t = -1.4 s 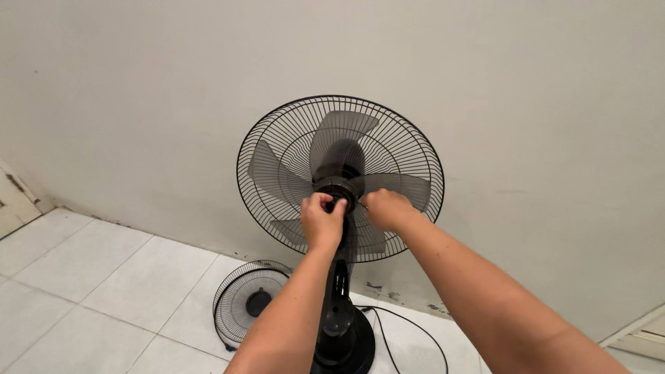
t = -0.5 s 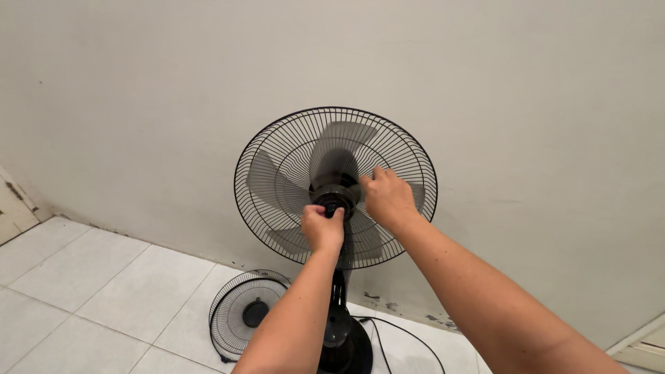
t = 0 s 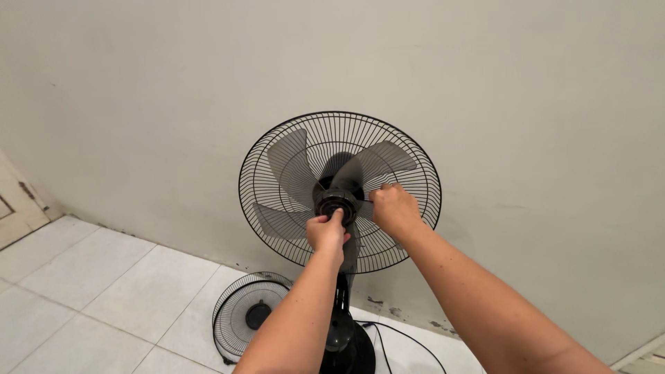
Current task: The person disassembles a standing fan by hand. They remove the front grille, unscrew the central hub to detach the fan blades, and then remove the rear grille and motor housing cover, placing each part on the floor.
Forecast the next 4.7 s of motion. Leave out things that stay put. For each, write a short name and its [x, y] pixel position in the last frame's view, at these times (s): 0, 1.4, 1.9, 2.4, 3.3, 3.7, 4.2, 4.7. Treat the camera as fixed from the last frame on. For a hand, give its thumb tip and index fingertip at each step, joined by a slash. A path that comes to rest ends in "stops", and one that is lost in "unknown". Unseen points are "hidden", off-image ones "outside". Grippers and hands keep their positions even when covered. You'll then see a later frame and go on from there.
left hand: [340, 211]/[329, 217] [335, 210]/[336, 218] [332, 207]/[335, 218] [332, 208]/[332, 216] [332, 206]/[334, 216] [331, 210]/[324, 215] [333, 207]/[324, 216] [316, 205]/[317, 209]

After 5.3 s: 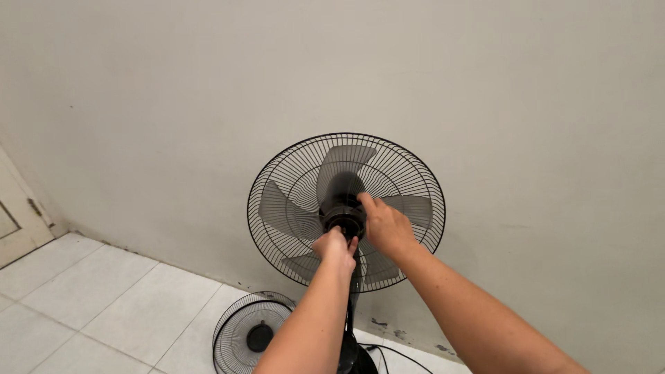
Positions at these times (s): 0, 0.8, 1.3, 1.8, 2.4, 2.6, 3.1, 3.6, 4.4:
left hand: [338, 226]/[339, 227] [336, 236]/[311, 204] [337, 238]/[330, 212] [337, 242]/[326, 213] [335, 247]/[328, 208] [337, 247]/[331, 207] [338, 248]/[329, 216] [338, 248]/[330, 210] [336, 237]/[335, 220]
right hand: [372, 219]/[365, 201] [346, 246]/[364, 216] [344, 243]/[366, 220] [344, 242]/[363, 222] [343, 244]/[362, 226] [342, 246]/[362, 223] [339, 245]/[363, 229] [347, 246]/[365, 219] [356, 239]/[370, 217]

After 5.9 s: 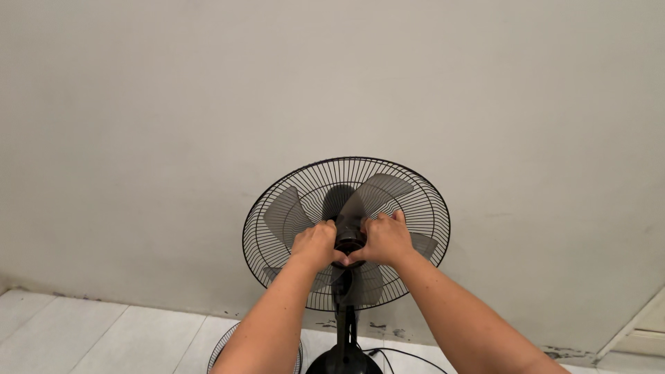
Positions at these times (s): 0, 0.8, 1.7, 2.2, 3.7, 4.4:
small black round blade cap nut: [348, 250] [344, 254] [344, 246] [344, 246] [351, 251] [317, 244]
left hand: [344, 266]/[328, 236] [339, 255]/[332, 231] [346, 267]/[328, 224] [346, 265]/[329, 233] [348, 253]/[343, 238] [306, 231]/[310, 226]
right hand: [351, 267]/[369, 236] [363, 247]/[357, 235] [347, 258]/[364, 236] [345, 260]/[364, 238] [349, 219]/[364, 215] [355, 230]/[354, 228]

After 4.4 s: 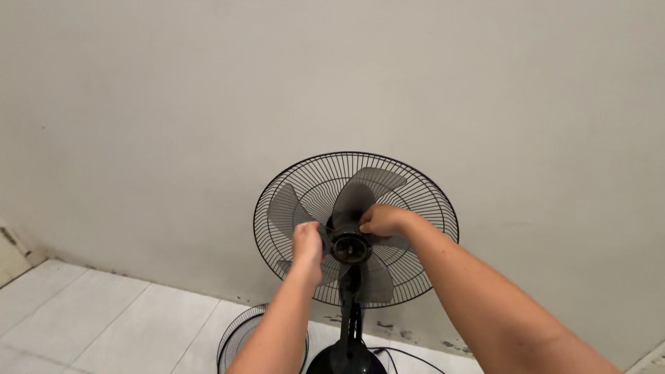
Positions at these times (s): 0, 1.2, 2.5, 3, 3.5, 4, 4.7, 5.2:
small black round blade cap nut: [323, 240] [309, 256] [240, 332] [270, 355] [248, 371] stops
left hand: [313, 226]/[318, 222] [305, 246]/[311, 244] [194, 323]/[203, 320] [219, 347]/[226, 346] [214, 340]/[222, 338] [177, 301]/[184, 297] [183, 246]/[187, 240] [321, 232]/[317, 223]
right hand: [362, 228]/[361, 227] [319, 240]/[317, 233] [246, 331]/[244, 328] [275, 356]/[277, 351] [267, 350]/[269, 346] [233, 308]/[233, 305] [228, 257]/[220, 254] [325, 206]/[323, 203]

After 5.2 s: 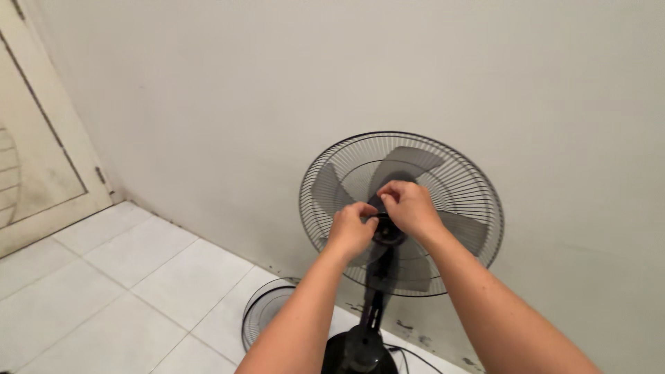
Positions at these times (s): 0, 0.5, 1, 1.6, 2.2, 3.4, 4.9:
translucent grey five-blade fan propeller: [388, 225] [381, 222] [385, 224] [382, 222] [382, 222] [378, 219] [375, 216]
left hand: [375, 220]/[372, 211] [385, 235]/[359, 205] [404, 237]/[356, 211] [403, 247]/[359, 216] [406, 248]/[361, 219] [395, 225]/[361, 214] [394, 221]/[358, 209]
right hand: [384, 194]/[382, 192] [401, 210]/[402, 209] [419, 215]/[404, 215] [402, 220]/[388, 215] [399, 214]/[385, 212] [408, 222]/[397, 214] [387, 225]/[358, 212]

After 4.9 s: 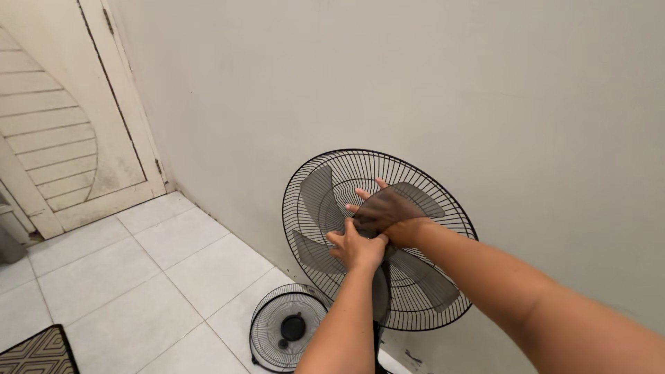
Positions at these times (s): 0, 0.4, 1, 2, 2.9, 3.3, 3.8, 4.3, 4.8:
translucent grey five-blade fan propeller: [369, 230] [367, 230] [365, 231] [372, 248] [375, 243] [379, 245] [382, 243] [382, 242] [384, 247]
left hand: [386, 237]/[353, 221] [385, 239]/[351, 222] [379, 240]/[350, 224] [355, 241]/[342, 240] [372, 248]/[367, 254] [373, 261]/[371, 259] [382, 254]/[373, 256] [386, 255]/[384, 259] [386, 256]/[381, 262]
right hand: [380, 240]/[353, 224] [374, 244]/[352, 226] [370, 247]/[349, 228] [386, 242]/[366, 228] [437, 255]/[421, 249] [422, 255]/[420, 250] [423, 271]/[419, 258] [390, 244]/[385, 223] [405, 264]/[412, 263]

